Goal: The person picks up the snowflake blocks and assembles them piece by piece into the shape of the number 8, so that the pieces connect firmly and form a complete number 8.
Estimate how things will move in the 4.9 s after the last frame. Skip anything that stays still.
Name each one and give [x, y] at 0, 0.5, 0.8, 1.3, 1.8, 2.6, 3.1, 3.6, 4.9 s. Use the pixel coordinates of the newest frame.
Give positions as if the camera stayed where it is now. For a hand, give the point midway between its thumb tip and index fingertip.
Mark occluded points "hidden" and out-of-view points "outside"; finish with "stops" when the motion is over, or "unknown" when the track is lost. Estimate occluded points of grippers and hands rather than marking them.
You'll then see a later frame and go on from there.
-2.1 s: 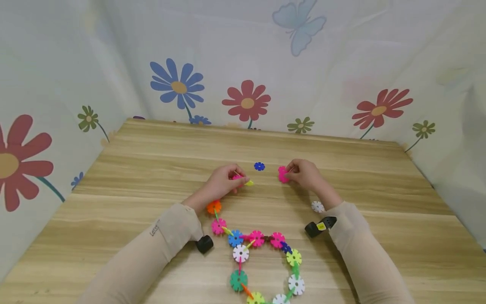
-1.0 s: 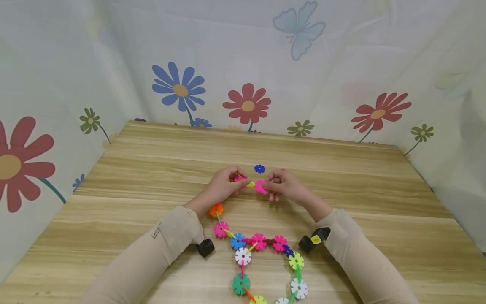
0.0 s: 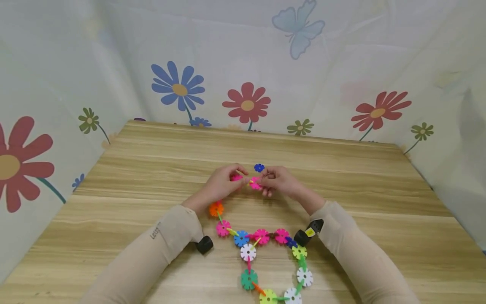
multicolored snowflake block assembly: [261, 237] [259, 238] [259, 239] [260, 239] [260, 239] [260, 239] [260, 239] [261, 242] [259, 247]
pink snowflake block: [256, 183] [250, 182] [251, 183] [250, 183] [250, 184] [249, 182] [249, 181] [249, 180] [241, 179]
dark blue snowflake block: [259, 168] [259, 168] [259, 168] [258, 168] [258, 167] [263, 168] [264, 179] [257, 184] [253, 186]
right hand: [253, 182] [249, 179] [254, 171] [255, 165] [255, 166] [260, 168] [264, 180] [258, 185] [247, 187]

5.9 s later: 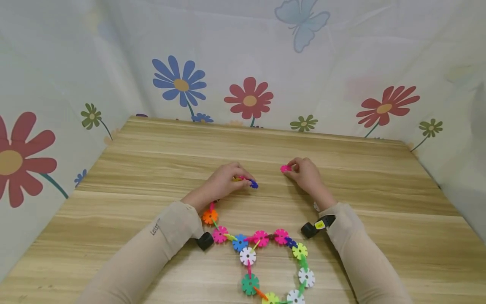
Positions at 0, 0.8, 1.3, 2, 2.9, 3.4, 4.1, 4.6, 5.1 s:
pink snowflake block: [286, 169] [280, 168] [280, 167] [281, 169] [264, 188] [262, 190] [261, 190] [258, 189] [257, 188]
right hand: [281, 169] [281, 167] [276, 167] [277, 167] [262, 186] [258, 188] [257, 185] [259, 182] [289, 187]

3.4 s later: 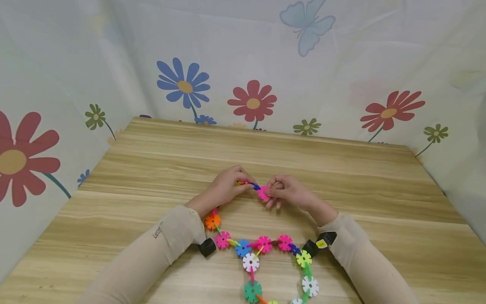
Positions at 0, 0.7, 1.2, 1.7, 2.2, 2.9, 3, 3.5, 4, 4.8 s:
multicolored snowflake block assembly: [264, 244] [266, 241] [263, 242] [264, 241] [264, 241] [264, 241] [264, 241] [264, 240] [265, 240] [269, 235]
dark blue snowflake block: [256, 187] [254, 188] [252, 187] [251, 187] [250, 187] [251, 187] [251, 187] [249, 186] [249, 185] [247, 182]
pink snowflake block: [264, 193] [264, 193] [260, 192] [260, 191] [259, 192] [260, 191] [260, 191] [259, 190] [259, 188] [256, 184]
white snowflake block: [320, 210] [320, 210] [320, 210] [320, 210] [320, 210] [318, 206] [313, 202] [289, 197] [268, 193] [261, 191]
right hand: [261, 191] [260, 188] [261, 185] [291, 190] [312, 207] [311, 204] [307, 202] [286, 198] [267, 196] [258, 195]

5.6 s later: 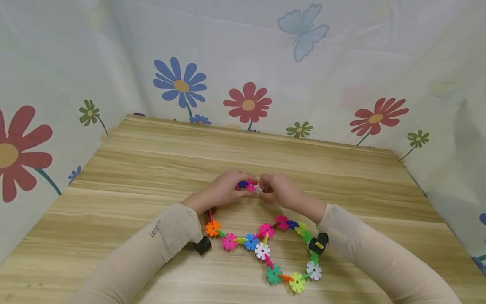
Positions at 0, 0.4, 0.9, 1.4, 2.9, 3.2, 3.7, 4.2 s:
multicolored snowflake block assembly: [266, 231] [266, 232] [266, 232] [265, 232] [266, 209] [269, 203] [269, 201] [266, 198]
right hand: [255, 193] [254, 193] [265, 204] [261, 227] [267, 209] [271, 201] [271, 196] [259, 196]

